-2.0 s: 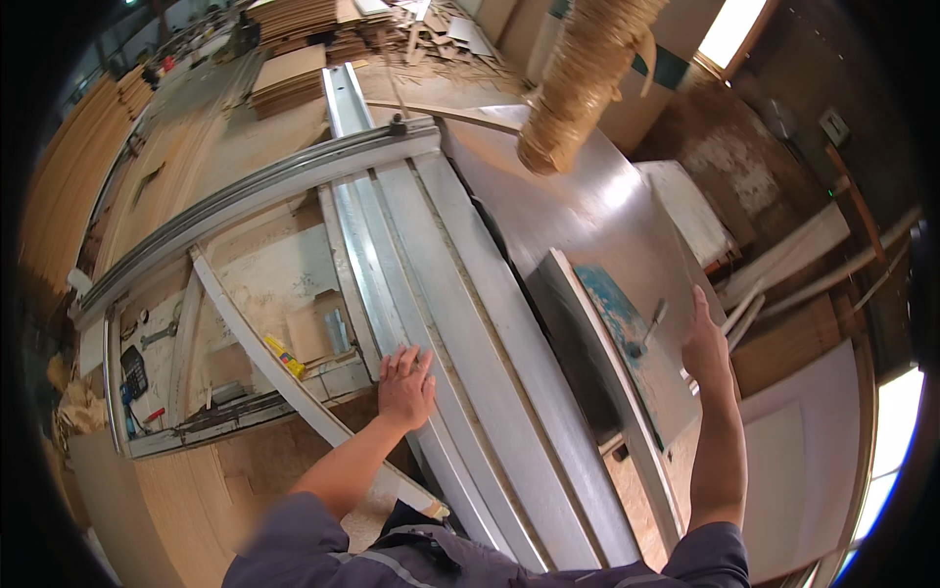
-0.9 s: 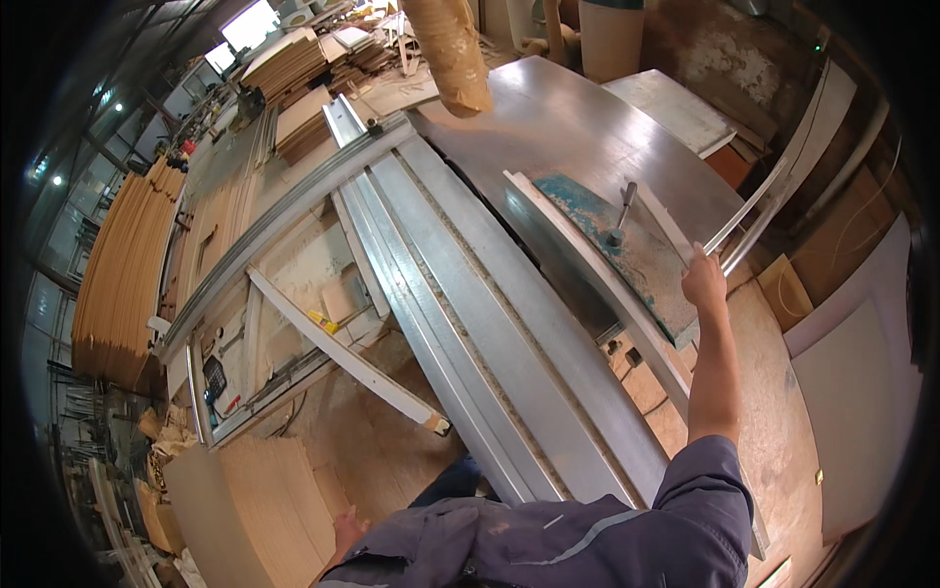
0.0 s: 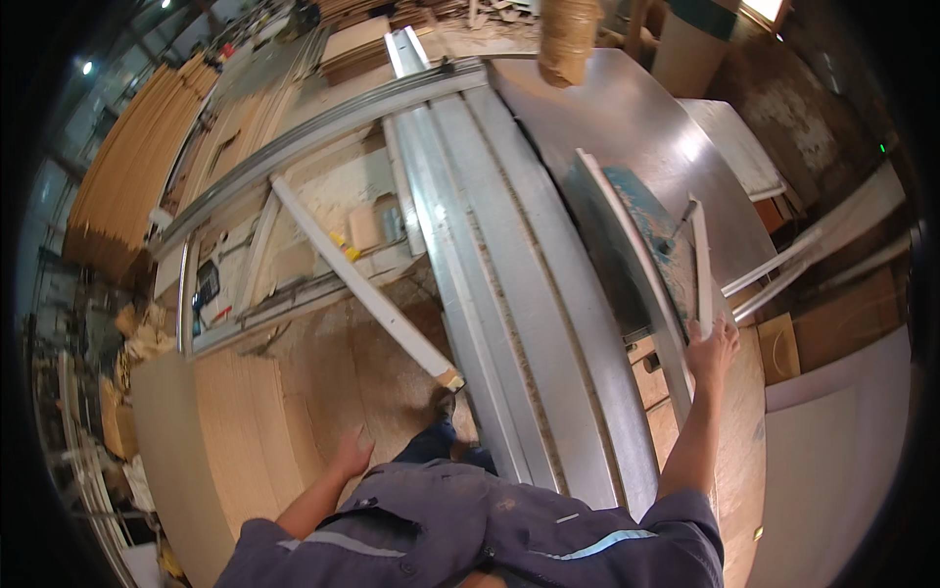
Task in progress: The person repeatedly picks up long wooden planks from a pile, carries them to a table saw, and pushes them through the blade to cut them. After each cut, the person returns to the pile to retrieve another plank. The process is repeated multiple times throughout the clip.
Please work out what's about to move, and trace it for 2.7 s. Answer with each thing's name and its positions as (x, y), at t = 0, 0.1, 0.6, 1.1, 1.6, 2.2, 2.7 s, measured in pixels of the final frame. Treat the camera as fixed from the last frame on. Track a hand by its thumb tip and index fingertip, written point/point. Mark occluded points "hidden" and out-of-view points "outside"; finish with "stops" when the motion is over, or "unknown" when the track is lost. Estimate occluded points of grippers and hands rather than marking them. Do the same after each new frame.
metal sliding saw table with outrigger frame: (458, 213) (458, 213) (458, 213) (457, 188) (460, 185) (462, 178) (464, 177)
left hand: (374, 440)/(363, 421) (381, 424)/(371, 406) (399, 286)/(393, 258) (396, 284)/(394, 282) (386, 285)/(385, 283) (394, 297)/(396, 288) (387, 303)/(395, 296)
right hand: (699, 327)/(723, 316) (695, 333)/(716, 322) (472, 408)/(499, 370) (448, 381)/(458, 349) (442, 388)/(445, 352) (450, 390)/(455, 365) (454, 397)/(460, 382)

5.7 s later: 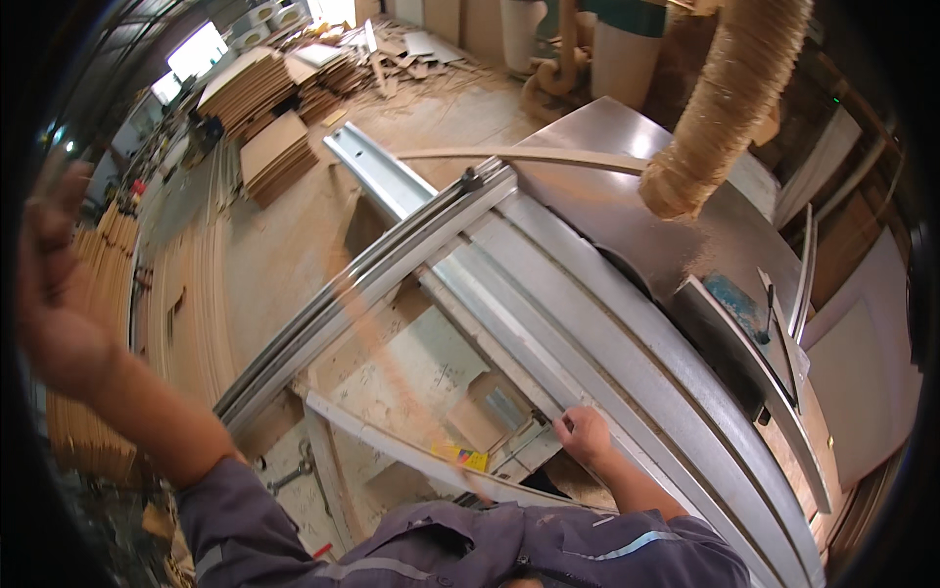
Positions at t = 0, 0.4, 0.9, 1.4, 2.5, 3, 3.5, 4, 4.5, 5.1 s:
long wooden plank: (529, 153) (529, 153) (529, 153) (514, 155) (522, 80) (499, 85) (569, 226) (480, 227) (404, 223) (197, 266)
thin wooden offcut strip: (394, 370) (480, 361) (326, 335) (309, 387) hidden hidden hidden hidden hidden hidden
left hand: (72, 252)/(101, 215) (403, 452)/(400, 465) (401, 443)/(412, 450) (322, 390)/(324, 396) (346, 227)/(338, 233) (451, 117)/(483, 134) (556, 179)/(560, 187) (519, 237)/(493, 232) (458, 281)/(402, 260) (241, 395)/(183, 387)
right hand: (558, 425)/(567, 427) (478, 432)/(494, 429) (363, 407)/(376, 411) (590, 185)/(605, 166) (627, 63)/(610, 48) (722, 40)/(712, 37) (777, 406)/(779, 393) (649, 481)/(652, 472) (588, 478)/(583, 462) (483, 493)/(476, 480)

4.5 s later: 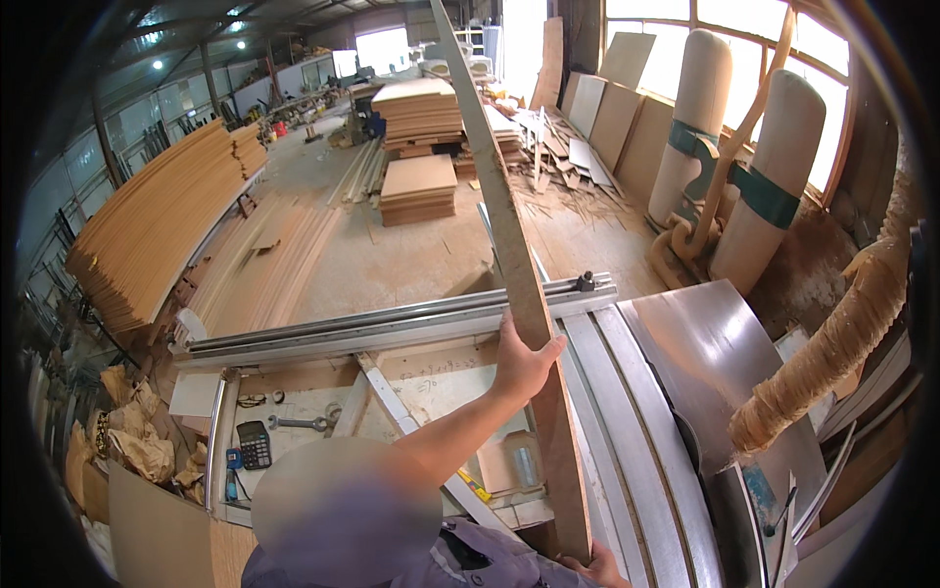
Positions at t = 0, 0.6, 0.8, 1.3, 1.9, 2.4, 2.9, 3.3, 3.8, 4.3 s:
long wooden plank: (521, 287) (347, 221) (264, 244) (131, 389) (175, 444) (195, 451) (182, 422) (202, 395) (222, 365) (233, 369)
left hand: (556, 336)/(520, 306) (381, 306)/(324, 272) (277, 328)/(215, 299) (200, 486)/(158, 481) outside outside (235, 584)/(211, 572) (207, 548)/(188, 532) (188, 458)/(182, 444) (208, 400)/(202, 390)
right hand: (560, 562)/(562, 548) (466, 529)/(467, 515) (402, 521)/(405, 504) (230, 491)/(220, 470) (183, 497)/(181, 502) (204, 499)/(203, 507) (182, 483)/(187, 486) (187, 458)/(191, 461) (191, 390)/(198, 395) (214, 437)/(219, 428)

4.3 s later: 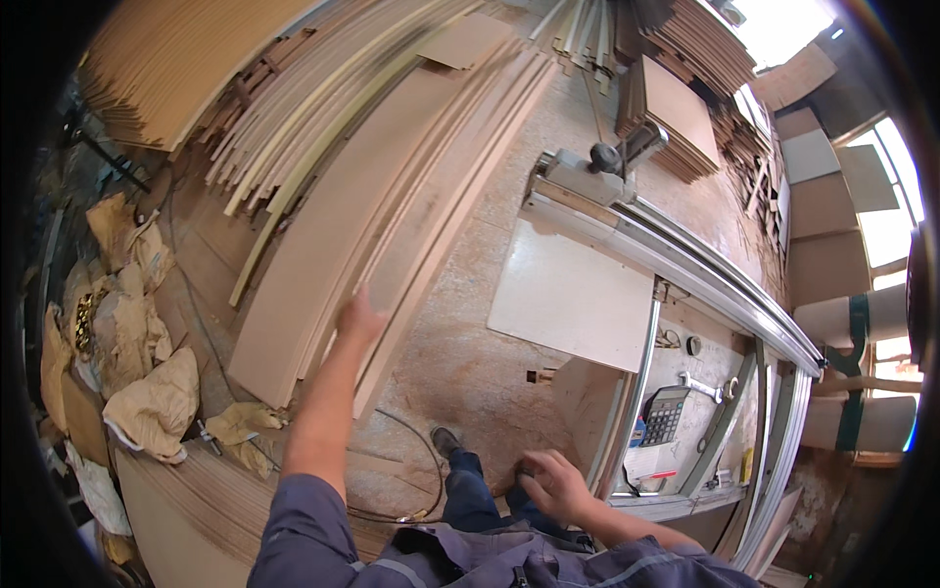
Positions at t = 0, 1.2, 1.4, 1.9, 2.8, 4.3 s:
metal sliding saw table with outrigger frame: (781, 441) (779, 440) (781, 436) (763, 447) (763, 447) (750, 428)
left hand: (381, 315)/(358, 285) (558, 524)/(561, 492) unknown
right hand: (524, 480)/(527, 455) (648, 460)/(629, 464) (629, 451)/(618, 447) (654, 516)/(651, 507) outside outside

